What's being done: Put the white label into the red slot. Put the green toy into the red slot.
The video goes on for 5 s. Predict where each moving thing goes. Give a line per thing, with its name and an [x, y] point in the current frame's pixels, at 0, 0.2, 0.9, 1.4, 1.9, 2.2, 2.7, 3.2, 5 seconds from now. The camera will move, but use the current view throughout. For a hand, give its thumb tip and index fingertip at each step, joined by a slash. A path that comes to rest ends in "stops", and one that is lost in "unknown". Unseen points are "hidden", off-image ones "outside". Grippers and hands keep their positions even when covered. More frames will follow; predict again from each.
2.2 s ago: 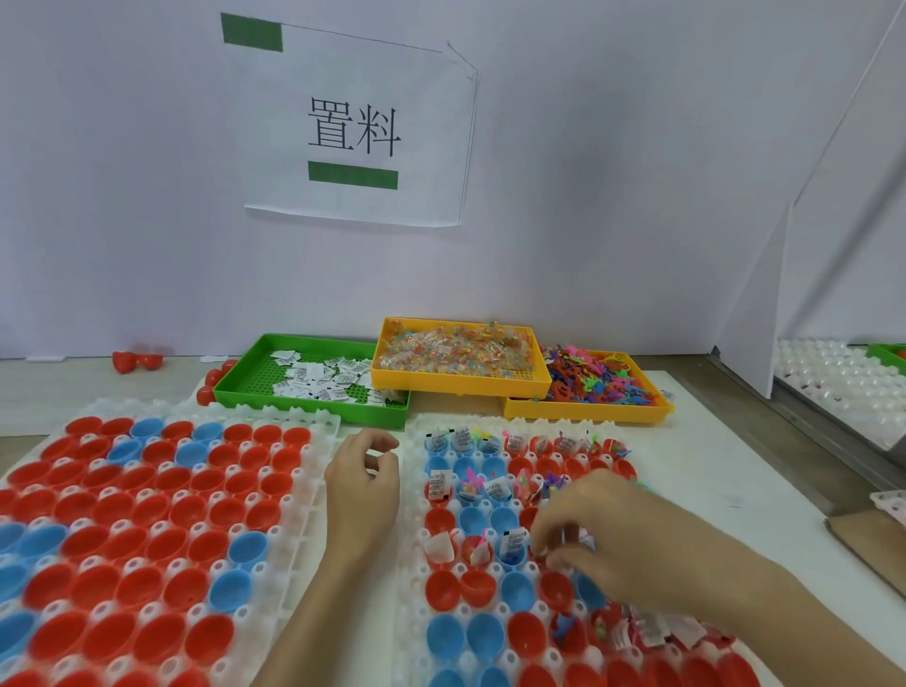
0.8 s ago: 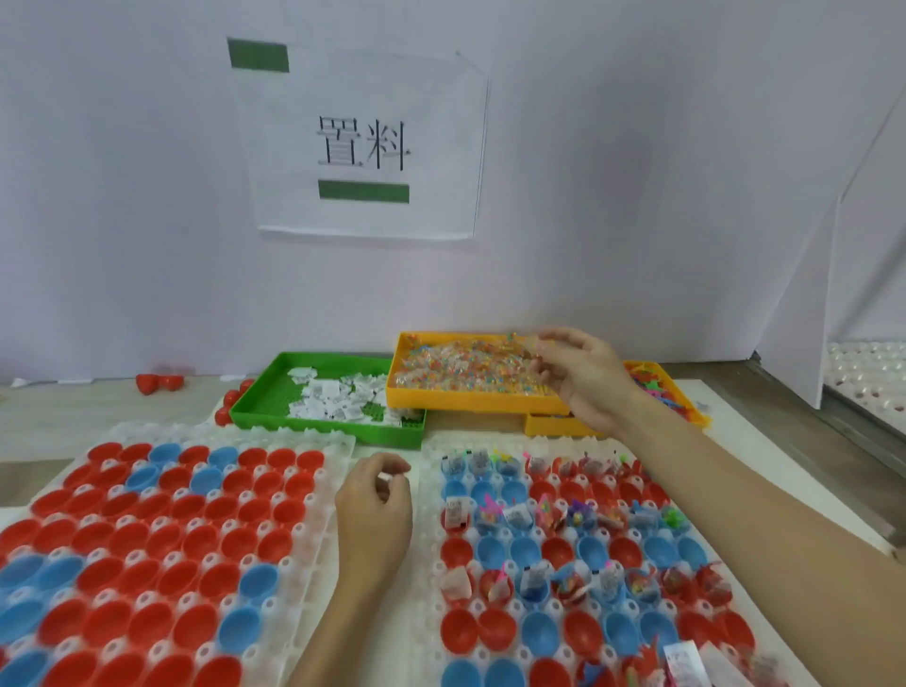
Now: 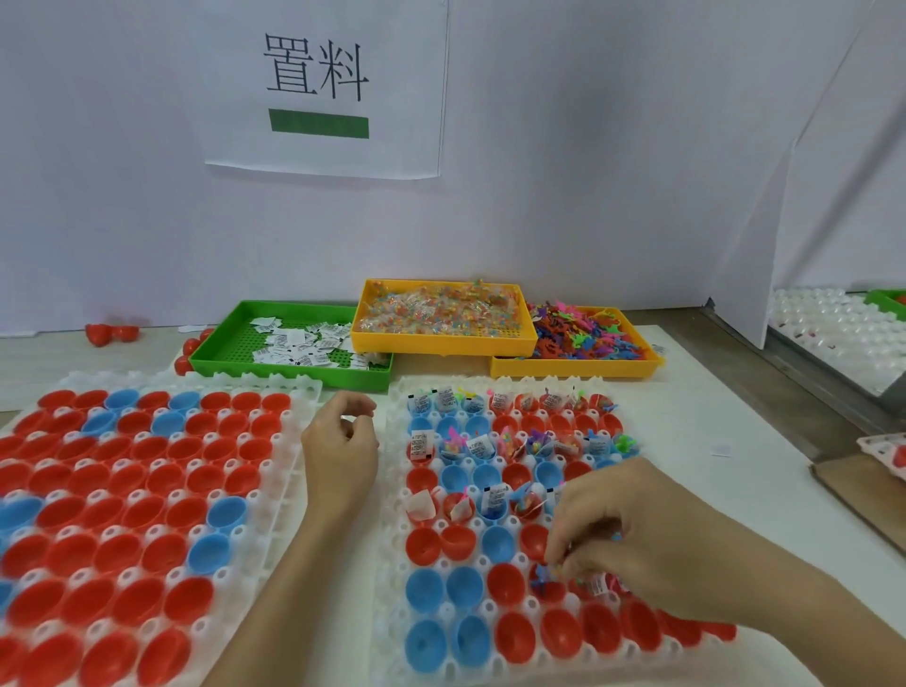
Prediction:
white paper label: hidden hidden hidden hidden hidden [337, 319] [514, 494] [552, 552] hidden

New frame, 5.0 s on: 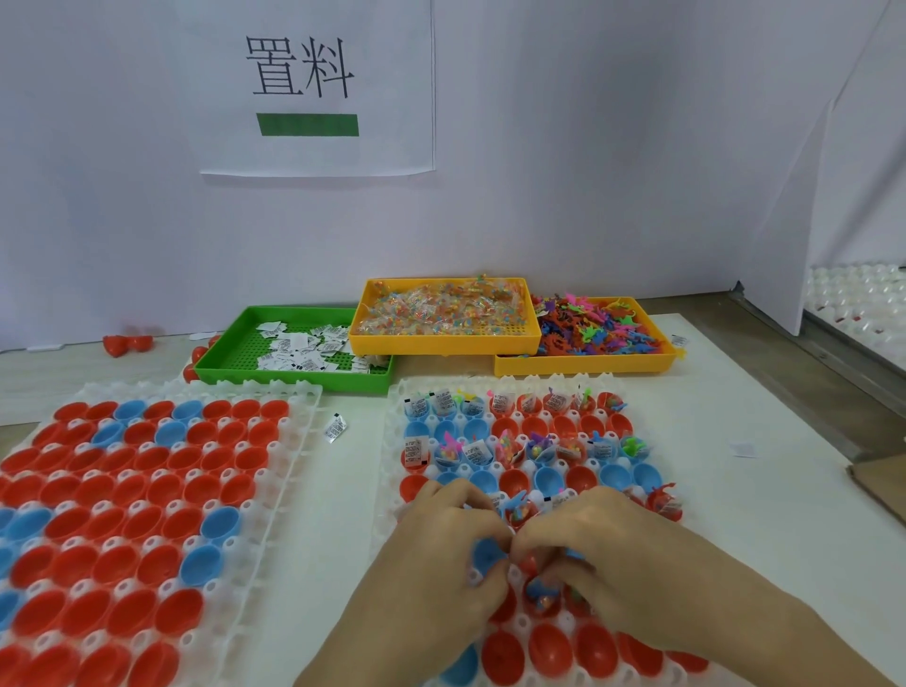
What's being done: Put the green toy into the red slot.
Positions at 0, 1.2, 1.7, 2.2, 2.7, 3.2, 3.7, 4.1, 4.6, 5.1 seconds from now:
light blue plastic toy: hidden hidden [630, 316] [536, 395] [500, 570] [488, 573] [497, 581] stops
left hand: [521, 547]/[536, 535] [340, 427]/[361, 417] [339, 426]/[360, 416] [355, 435]/[373, 418] [350, 434]/[368, 414] [346, 434]/[365, 418] [352, 435]/[372, 418] [358, 432]/[377, 418] stops
right hand: [548, 551]/[515, 555] [620, 342]/[610, 336] [629, 319]/[624, 311] [531, 388]/[517, 389] [480, 565]/[477, 566] [454, 580]/[455, 552] [496, 372]/[488, 373] [474, 323]/[479, 312] [491, 310]/[479, 313] [520, 274]/[501, 266]

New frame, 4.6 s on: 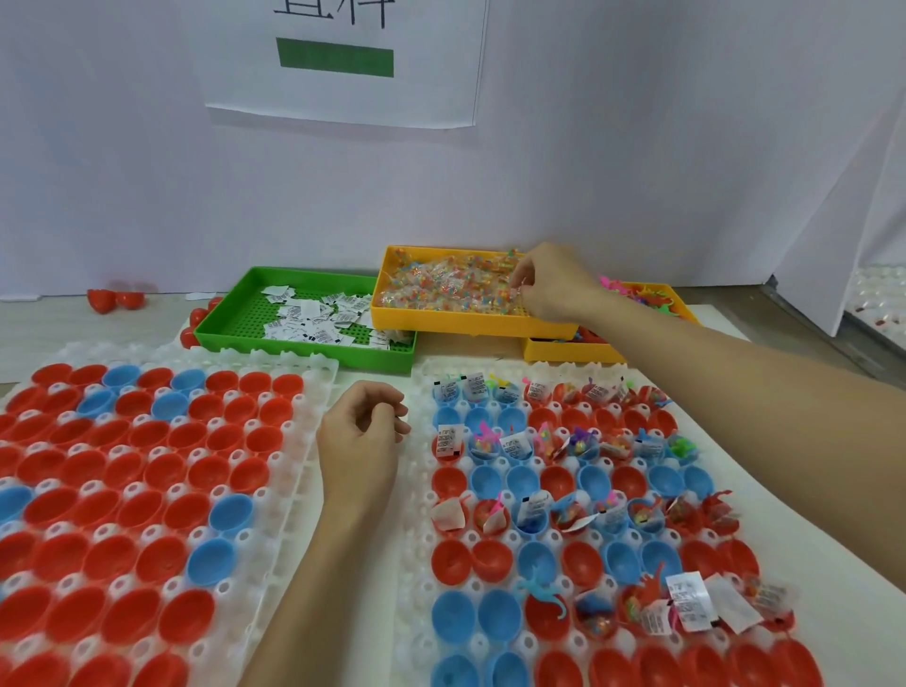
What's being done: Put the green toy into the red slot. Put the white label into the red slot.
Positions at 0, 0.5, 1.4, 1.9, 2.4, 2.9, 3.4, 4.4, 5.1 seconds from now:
light blue plastic toy: [542, 591] [542, 591] [540, 573] [559, 533] [577, 597] [558, 602] [557, 632] stops
small clear bead packet: hidden [556, 243] [618, 285] [600, 312] [600, 316] [574, 446] [574, 577] [563, 571] [542, 604]
left hand: [382, 416]/[407, 400] [385, 416]/[410, 397] [569, 580]/[573, 556] [550, 548]/[579, 554] [567, 583]/[589, 598] [564, 576]/[563, 571] [561, 579]/[560, 574] [545, 598]/[545, 583] [543, 609]/[542, 599]
right hand: [526, 289]/[512, 292] [565, 251]/[544, 240] [640, 259]/[623, 253] [616, 295]/[598, 289] [617, 303]/[595, 295] [591, 428]/[577, 394] [575, 568]/[550, 553] [565, 569]/[545, 543] [546, 597]/[543, 586]

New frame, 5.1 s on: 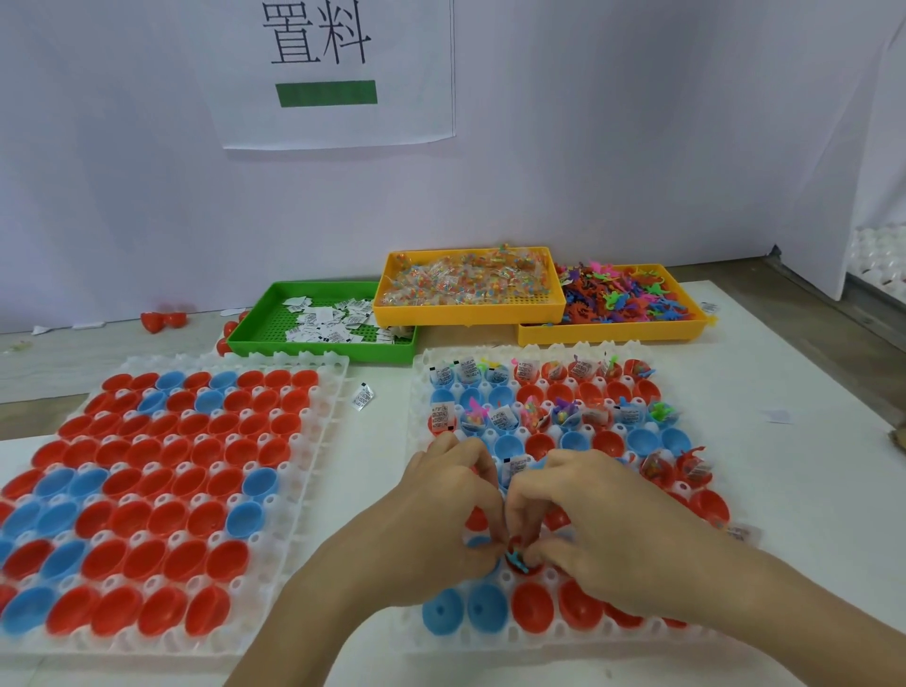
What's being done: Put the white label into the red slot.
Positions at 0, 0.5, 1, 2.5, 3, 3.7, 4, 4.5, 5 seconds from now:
white paper label: hidden hidden hidden [362, 294] [493, 398] [532, 491] [534, 504] [525, 536] [524, 543]
left hand: [516, 547]/[517, 540] [490, 470]/[490, 471] [327, 321]/[336, 324] [357, 280]/[366, 288] [511, 393]/[492, 383] [524, 532]/[537, 518] [534, 546]/[537, 537] [525, 547]/[538, 534] [490, 482]/[498, 481]
right hand: [519, 537]/[512, 526] [544, 418]/[535, 421] [601, 355]/[591, 356] [549, 355]/[536, 358] [497, 400]/[492, 393] [537, 485]/[530, 476] [533, 492]/[528, 490] [525, 523]/[514, 517] [516, 508]/[511, 501]

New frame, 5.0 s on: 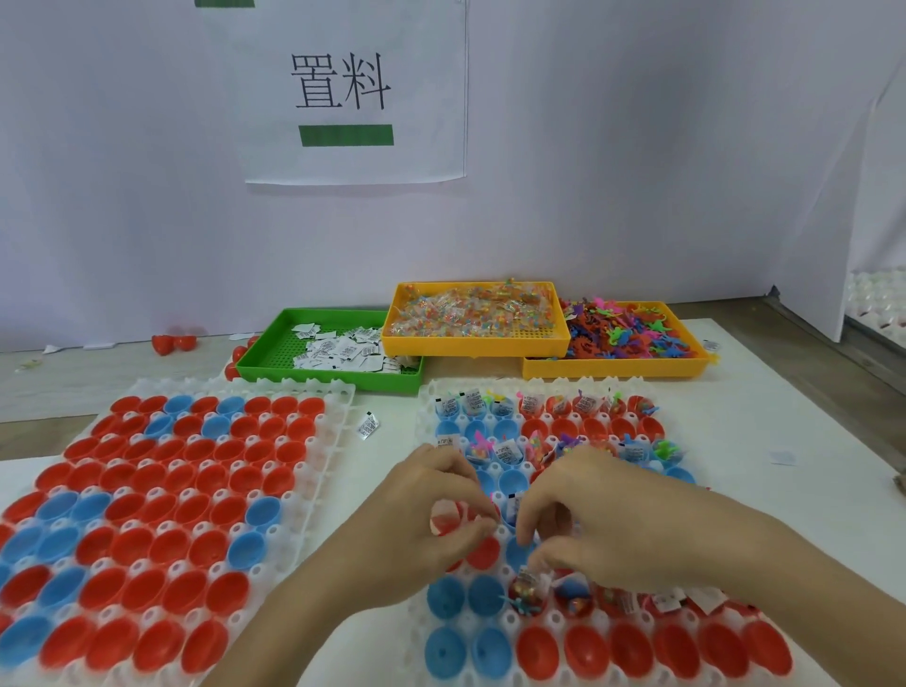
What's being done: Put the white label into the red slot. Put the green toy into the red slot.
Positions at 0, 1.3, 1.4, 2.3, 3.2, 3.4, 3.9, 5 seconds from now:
green plastic toy: hidden [612, 312] [599, 306] [485, 575] [489, 595] stops
left hand: [496, 518]/[504, 518] [374, 416]/[396, 407] [375, 417]/[396, 409] [422, 479]/[446, 477] [391, 437]/[409, 423] stops
right hand: [521, 547]/[517, 539] [595, 307]/[609, 310] [591, 306]/[595, 303] [483, 556]/[470, 555] [502, 307]/[509, 303] [492, 322]/[506, 325] [514, 283]/[509, 290] unknown

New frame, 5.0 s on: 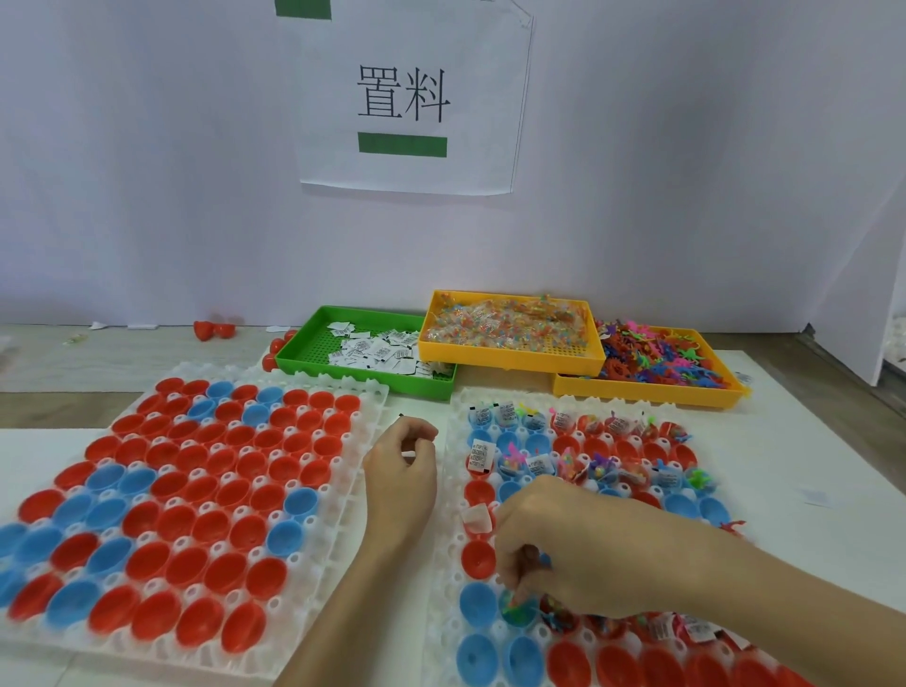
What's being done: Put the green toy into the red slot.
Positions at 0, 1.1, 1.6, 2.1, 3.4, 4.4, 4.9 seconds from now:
white paper label: hidden hidden hidden [391, 336] [522, 605] hidden hidden

